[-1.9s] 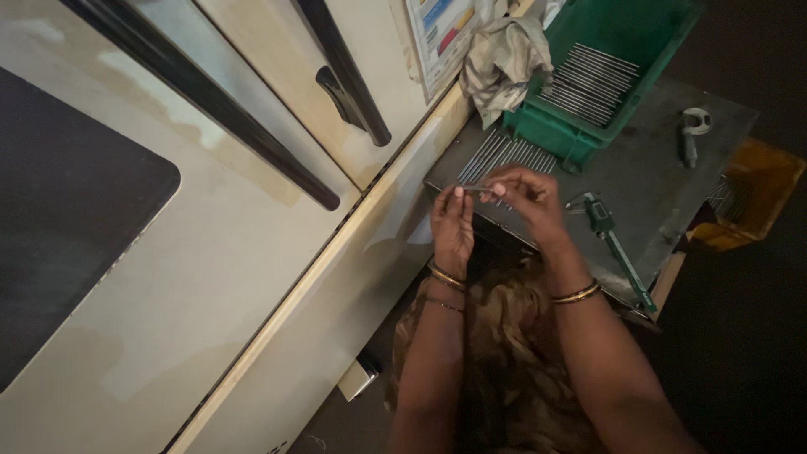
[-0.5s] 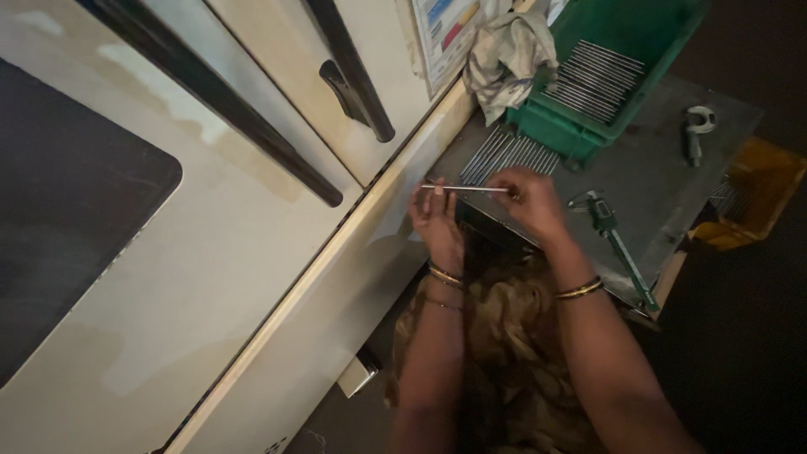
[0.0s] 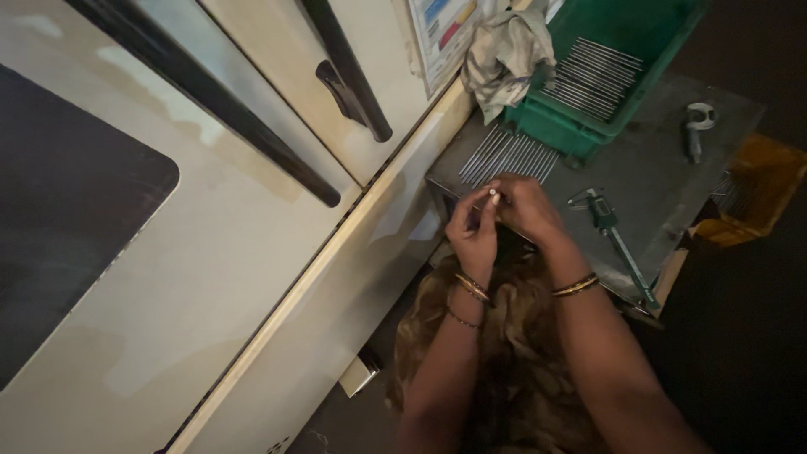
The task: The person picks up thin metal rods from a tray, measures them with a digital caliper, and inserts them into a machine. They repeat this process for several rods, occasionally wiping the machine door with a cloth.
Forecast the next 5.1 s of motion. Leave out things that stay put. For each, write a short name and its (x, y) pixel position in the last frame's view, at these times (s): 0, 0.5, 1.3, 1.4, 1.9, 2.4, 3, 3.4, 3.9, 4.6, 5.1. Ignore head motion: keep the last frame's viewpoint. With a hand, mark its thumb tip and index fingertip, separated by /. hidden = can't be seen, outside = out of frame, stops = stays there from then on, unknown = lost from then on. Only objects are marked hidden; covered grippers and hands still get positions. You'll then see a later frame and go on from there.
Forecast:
thin metal rod: (493, 194) (500, 202) (499, 202) (498, 202) (494, 201) (489, 201) (484, 198) (480, 197) (477, 198) (469, 191) (498, 171)
left hand: (492, 200)/(488, 188) (497, 205)/(495, 192) (495, 205)/(491, 198) (492, 206)/(491, 198) (489, 202)/(489, 198) (481, 197)/(485, 191) (490, 207)/(474, 176) (482, 208)/(468, 173) (477, 207)/(463, 170) (451, 203)/(427, 171) (462, 197)/(451, 173)
right hand: (491, 206)/(489, 190) (496, 202)/(482, 188) (492, 204)/(479, 189) (492, 206)/(480, 191) (491, 206)/(490, 197) (490, 209)/(497, 204) (491, 218)/(476, 206) (487, 219)/(473, 203) (483, 226)/(479, 211) (482, 205)/(481, 195) (518, 169)/(513, 160)

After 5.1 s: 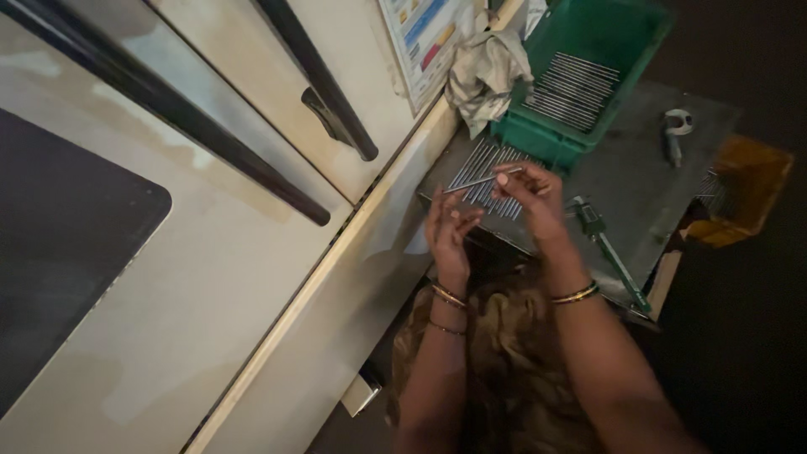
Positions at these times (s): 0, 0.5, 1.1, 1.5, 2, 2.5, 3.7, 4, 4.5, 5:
thin metal rod: (483, 180) (492, 187) (477, 196) (476, 198) (477, 194) (487, 178) (496, 172) (497, 177) (498, 185) (518, 164)
left hand: (450, 207)/(438, 184) (467, 210)/(473, 192) (472, 212)/(472, 195) (474, 211)/(475, 198) (475, 212)/(470, 192) (477, 217)/(473, 200) (455, 232)/(473, 230) (463, 233)/(479, 233) stops
right hand: (502, 177)/(497, 169) (495, 181)/(495, 169) (477, 195)/(480, 183) (474, 193)/(478, 190) (475, 194)/(477, 187) (482, 179)/(493, 150) (492, 186)/(496, 165) (500, 178)/(500, 162) (500, 177)/(493, 171) (527, 159)/(506, 161)

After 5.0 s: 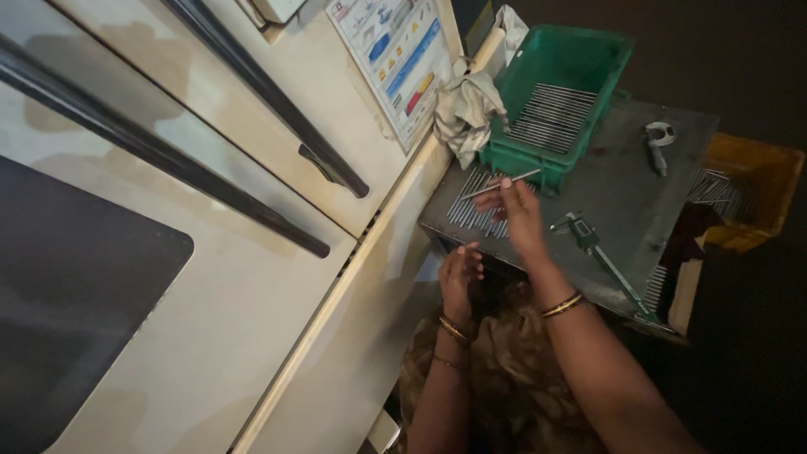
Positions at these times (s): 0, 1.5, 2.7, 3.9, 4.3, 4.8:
thin metal rod: (501, 184) (500, 191) (483, 200) stops
left hand: (460, 249)/(477, 246) (468, 251)/(441, 225) (475, 250)/(451, 220) (475, 254)/(443, 217) stops
right hand: (507, 179)/(491, 183) (512, 180)/(492, 190) (492, 189)/(475, 202) stops

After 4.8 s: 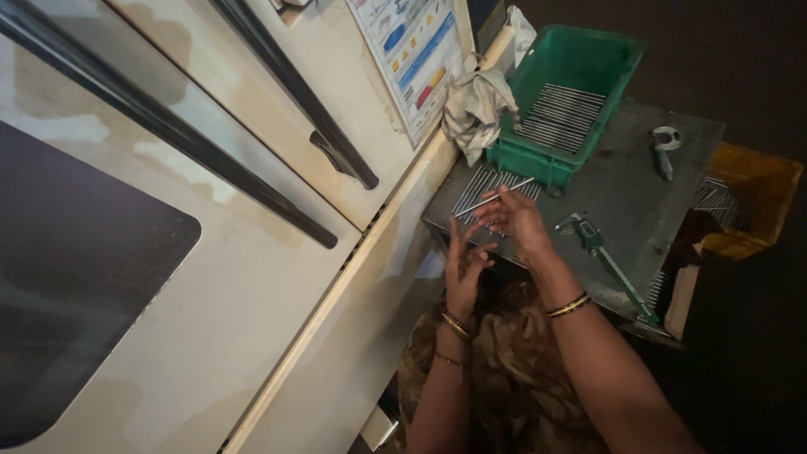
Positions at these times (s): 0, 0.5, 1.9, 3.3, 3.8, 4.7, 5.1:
thin metal rod: (494, 197) (495, 197) (477, 197) (474, 199) (477, 197) (448, 213) (386, 144)
cream sliding machine door with window and black handle: (156, 230) (156, 230) (156, 230) (140, 228) (137, 232) (134, 235) (125, 249)
left hand: (483, 253)/(450, 215) (483, 253)/(452, 215) (384, 235)/(385, 232) (267, 176)/(273, 187) (259, 178)/(268, 193) (261, 184)/(265, 191) (251, 197)/(255, 205)
right hand: (503, 186)/(484, 199) (505, 185)/(486, 197) (490, 189)/(470, 198) (494, 196)/(470, 194) (494, 193)/(473, 194) (466, 208)/(444, 211) (400, 129)/(378, 143)

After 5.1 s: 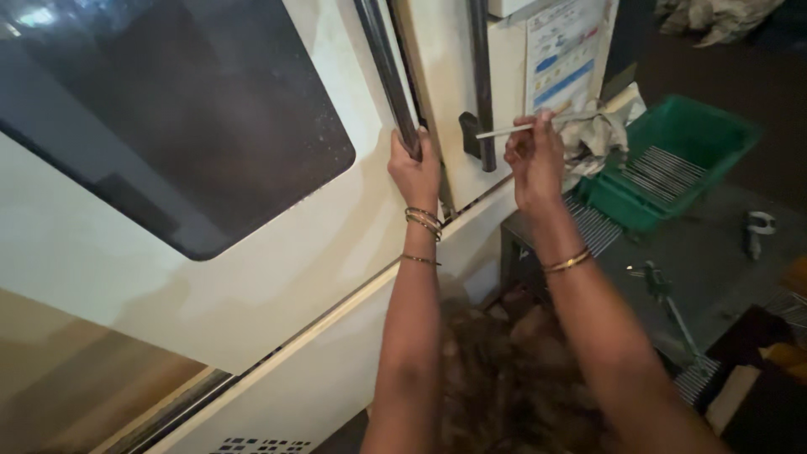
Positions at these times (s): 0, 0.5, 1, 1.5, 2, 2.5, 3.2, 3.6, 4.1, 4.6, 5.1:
thin metal rod: (530, 126) (499, 89) (496, 91) (415, 117) (361, 148) (328, 152) (278, 115) (315, 108) (302, 121) (298, 127) (284, 111)
thin metal rod: hidden hidden hidden hidden (253, 121) (253, 121) (252, 116) (282, 109) (296, 137) (304, 140) (291, 126)
cream sliding machine door with window and black handle: (304, 144) (285, 159) (275, 165) (214, 200) (141, 253) (64, 278) (57, 290) (57, 289) (57, 289) (52, 287) (53, 283)
left hand: (422, 128)/(419, 137) (407, 144)/(403, 155) (397, 152)/(394, 157) (342, 180)/(341, 189) (268, 231)/(269, 246) (208, 254)/(207, 263) (213, 260)/(211, 270) (211, 260)/(211, 271) (212, 261)/(213, 275) (213, 260)/(212, 270) (210, 256)/(212, 264)
right hand: (548, 117)/(522, 125) (507, 69)/(485, 92) (501, 71)/(482, 90) (421, 102)/(408, 116) (361, 136)/(358, 147) (324, 139)/(320, 153) (260, 119)/(264, 125) (308, 102)/(304, 111) (292, 103)/(286, 126) (288, 105)/(289, 129) (282, 97)/(277, 118)

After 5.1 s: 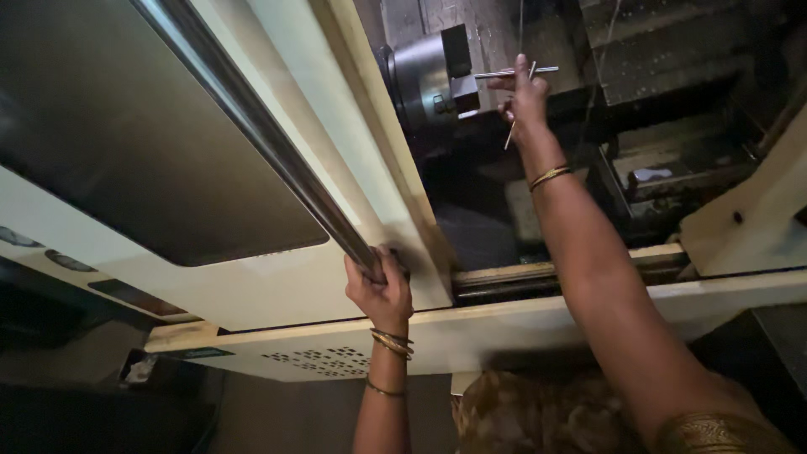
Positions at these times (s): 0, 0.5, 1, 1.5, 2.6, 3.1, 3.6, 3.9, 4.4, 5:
thin metal rod: (517, 72) (497, 70) (480, 74) (464, 76) hidden hidden hidden hidden hidden hidden
thin metal rod: (520, 106) (527, 109) (510, 126) (492, 129) hidden outside outside outside outside outside
cream sliding machine door with window and black handle: (262, 207) (265, 210) (264, 213) (273, 212) (456, 165) (537, 146) (538, 148) (542, 144) (566, 141) (566, 141)
left hand: (382, 244)/(381, 253) (384, 248)/(382, 253) (385, 251)/(383, 257) (393, 251)/(390, 260) (612, 234)/(597, 230) (748, 243)/(720, 217) (747, 236)/(722, 216) (747, 232)/(718, 205) (679, 380)/(708, 353) outside
right hand: (523, 55)/(504, 78) (509, 72)/(534, 51) (487, 118)/(500, 67) (470, 120)/(480, 71) unknown

